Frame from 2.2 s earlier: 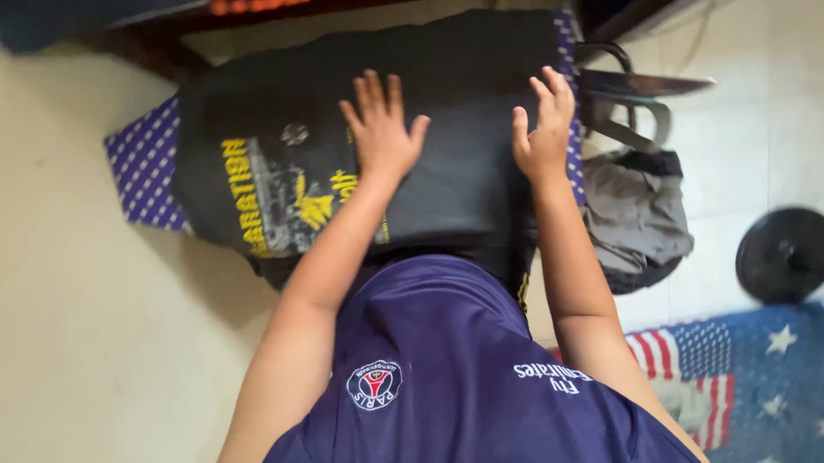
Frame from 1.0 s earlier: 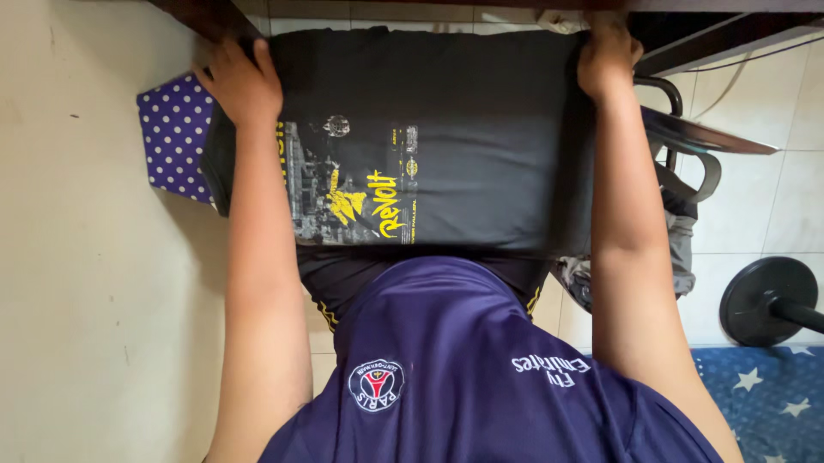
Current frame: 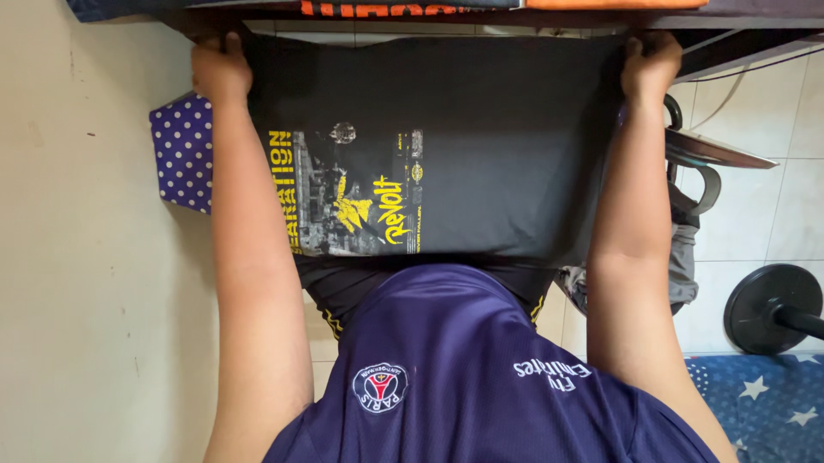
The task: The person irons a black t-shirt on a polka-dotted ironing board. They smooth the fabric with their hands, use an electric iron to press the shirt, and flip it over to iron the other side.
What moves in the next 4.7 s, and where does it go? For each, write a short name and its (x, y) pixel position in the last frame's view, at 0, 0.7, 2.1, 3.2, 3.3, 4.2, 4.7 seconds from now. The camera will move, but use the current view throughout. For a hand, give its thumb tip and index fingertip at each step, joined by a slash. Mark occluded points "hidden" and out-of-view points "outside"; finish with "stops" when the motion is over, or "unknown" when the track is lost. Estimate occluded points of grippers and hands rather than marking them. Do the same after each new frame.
black t-shirt with yellow print: (431, 152) (431, 148) (419, 198) (422, 212) (422, 212) (412, 207) (414, 203)
left hand: (234, 33)/(220, 43) (230, 24)/(231, 29) (219, 205)/(228, 202) (235, 161)/(238, 180) (235, 161)/(237, 178) (215, 135)/(211, 150) (205, 118)/(194, 124)
right hand: (632, 32)/(642, 27) (633, 35)/(642, 26) (627, 159)/(637, 164) (591, 192)/(603, 178) (576, 175)/(582, 155) (562, 117)/(574, 132) (583, 101)/(592, 121)

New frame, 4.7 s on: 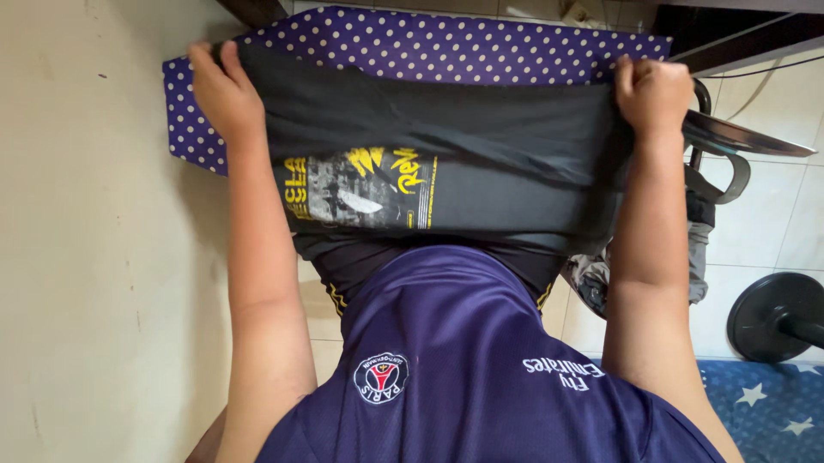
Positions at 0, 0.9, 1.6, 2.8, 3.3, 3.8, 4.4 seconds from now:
black t-shirt with yellow print: (440, 157) (447, 144) (419, 136) (379, 147) (402, 137) (414, 143) (410, 152)
left hand: (228, 41)/(215, 48) (253, 59)/(229, 37) (242, 55)/(212, 38) (213, 111)/(208, 111) unknown
right hand: (626, 61)/(631, 84) (572, 98)/(630, 69) (371, 60)/(379, 46) (311, 223)/(280, 199) (331, 125)/(314, 80) (354, 130)/(347, 80) (579, 163)/(586, 150)

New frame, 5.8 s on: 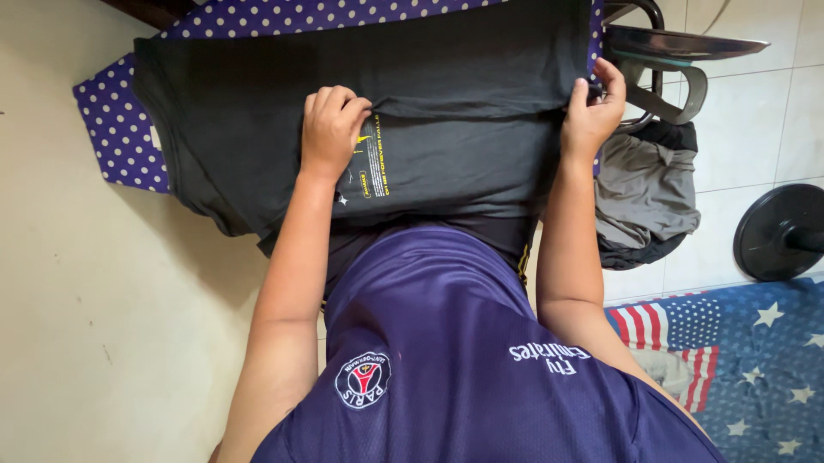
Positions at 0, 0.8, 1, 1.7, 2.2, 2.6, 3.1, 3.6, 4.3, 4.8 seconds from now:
black t-shirt with yellow print: (373, 122) (378, 120) (378, 121) (407, 112) (393, 100) (390, 101) (376, 110) (367, 114) (377, 113) (372, 98)
left hand: (369, 113)/(366, 106) (429, 103)/(415, 85) (423, 125)/(408, 107) (177, 23)/(155, 29) (155, 11)/(147, 17) unknown
right hand: (583, 79)/(602, 61) (543, 39)/(564, 9) (527, 42)/(571, 3) (374, 70)/(362, 21) (331, 87)/(316, 24) (333, 91)/(319, 24) (336, 109)/(326, 87) (329, 184)/(325, 178) (327, 195)/(324, 186) (284, 90)/(262, 27)

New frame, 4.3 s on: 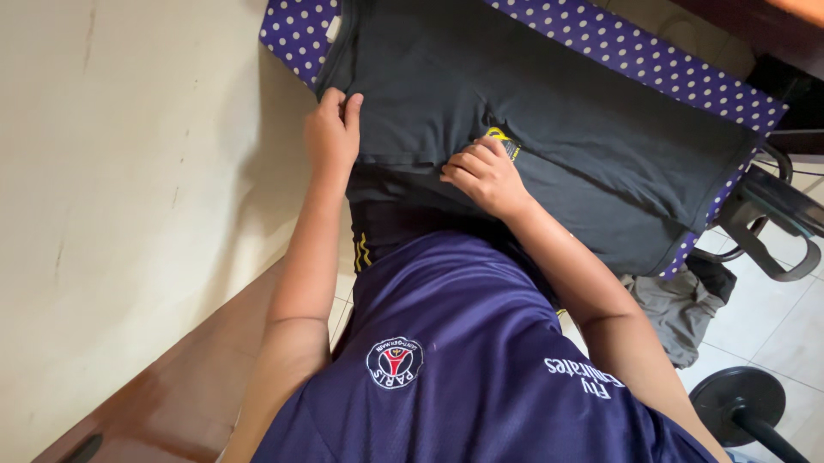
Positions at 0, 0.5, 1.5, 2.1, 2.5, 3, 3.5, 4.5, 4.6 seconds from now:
black t-shirt with yellow print: (528, 135) (527, 120) (535, 110) (530, 124) (538, 127) (532, 125) (543, 134) (535, 117) (529, 115)
left hand: (360, 96)/(347, 107) outside unknown
right hand: (442, 180)/(447, 171) (452, 69)/(475, 7) (437, 90)/outside (435, 132)/(452, 48) (579, 153)/(613, 111) (626, 142)/(672, 109) (684, 133)/(730, 115) (752, 98)/(767, 98) (682, 100)/(710, 87)

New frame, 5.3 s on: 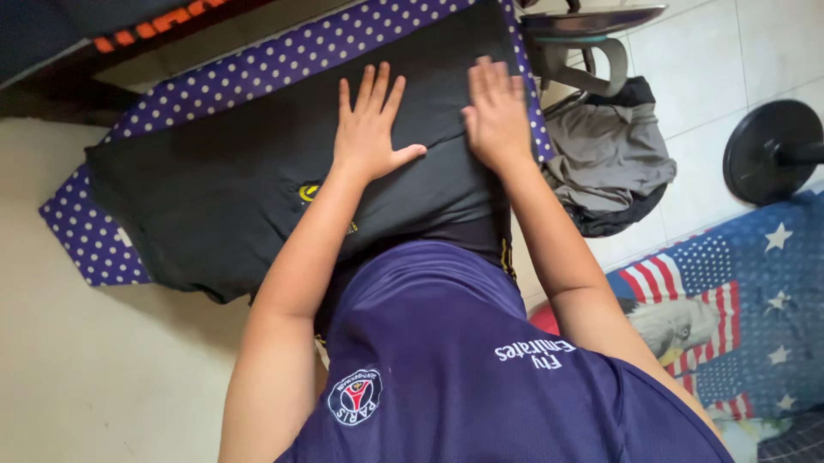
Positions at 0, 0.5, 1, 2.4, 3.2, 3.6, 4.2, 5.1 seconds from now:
black t-shirt with yellow print: (322, 161) (319, 135) stops
electric iron: (582, 41) (582, 41) (580, 44) (214, 210) (181, 200) (184, 206) (163, 202) (194, 227)
left hand: (423, 154)/(399, 75) (431, 155)/(409, 76) (476, 185)/(495, 128) (174, 195)/(142, 177) (168, 193)/(139, 170) (174, 196)/(135, 169) (189, 205)/(109, 177) (189, 206)/(163, 168)
right hand: (465, 113)/(477, 67) (559, 101)/(562, 99) (590, 44)/(586, 53) (215, 190)/(244, 168) (184, 176)/(217, 160) (192, 184)/(212, 165) (154, 176)/(174, 158) (202, 208)/(224, 187)

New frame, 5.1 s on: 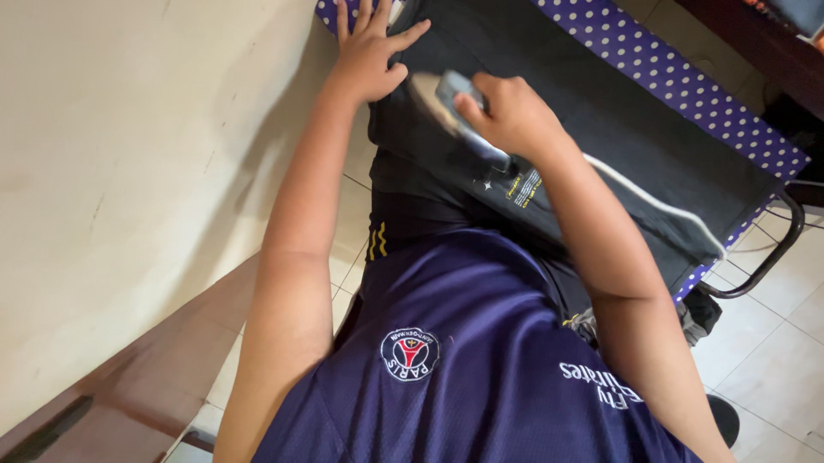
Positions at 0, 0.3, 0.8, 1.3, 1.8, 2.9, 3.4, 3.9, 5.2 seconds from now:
electric iron: (466, 116) (457, 114) (434, 137) (476, 93) (500, 22) (509, 33) (508, 14) (506, 5) (508, 17)
left hand: (400, 68)/(428, 25) (397, 65)/(427, 25) (395, 49)/(420, 24) (393, 58)/(426, 20) (401, 81)/outside (436, 11)/outside (440, 19)/(443, 0) (442, 33)/(436, 1) (417, 36)/outside
right hand: (456, 99)/(476, 102) (443, 95)/(465, 101) (419, 134)/(420, 117) (462, 77)/(475, 72) (480, 27)/(499, 23) outside/(532, 9) outside outside outside

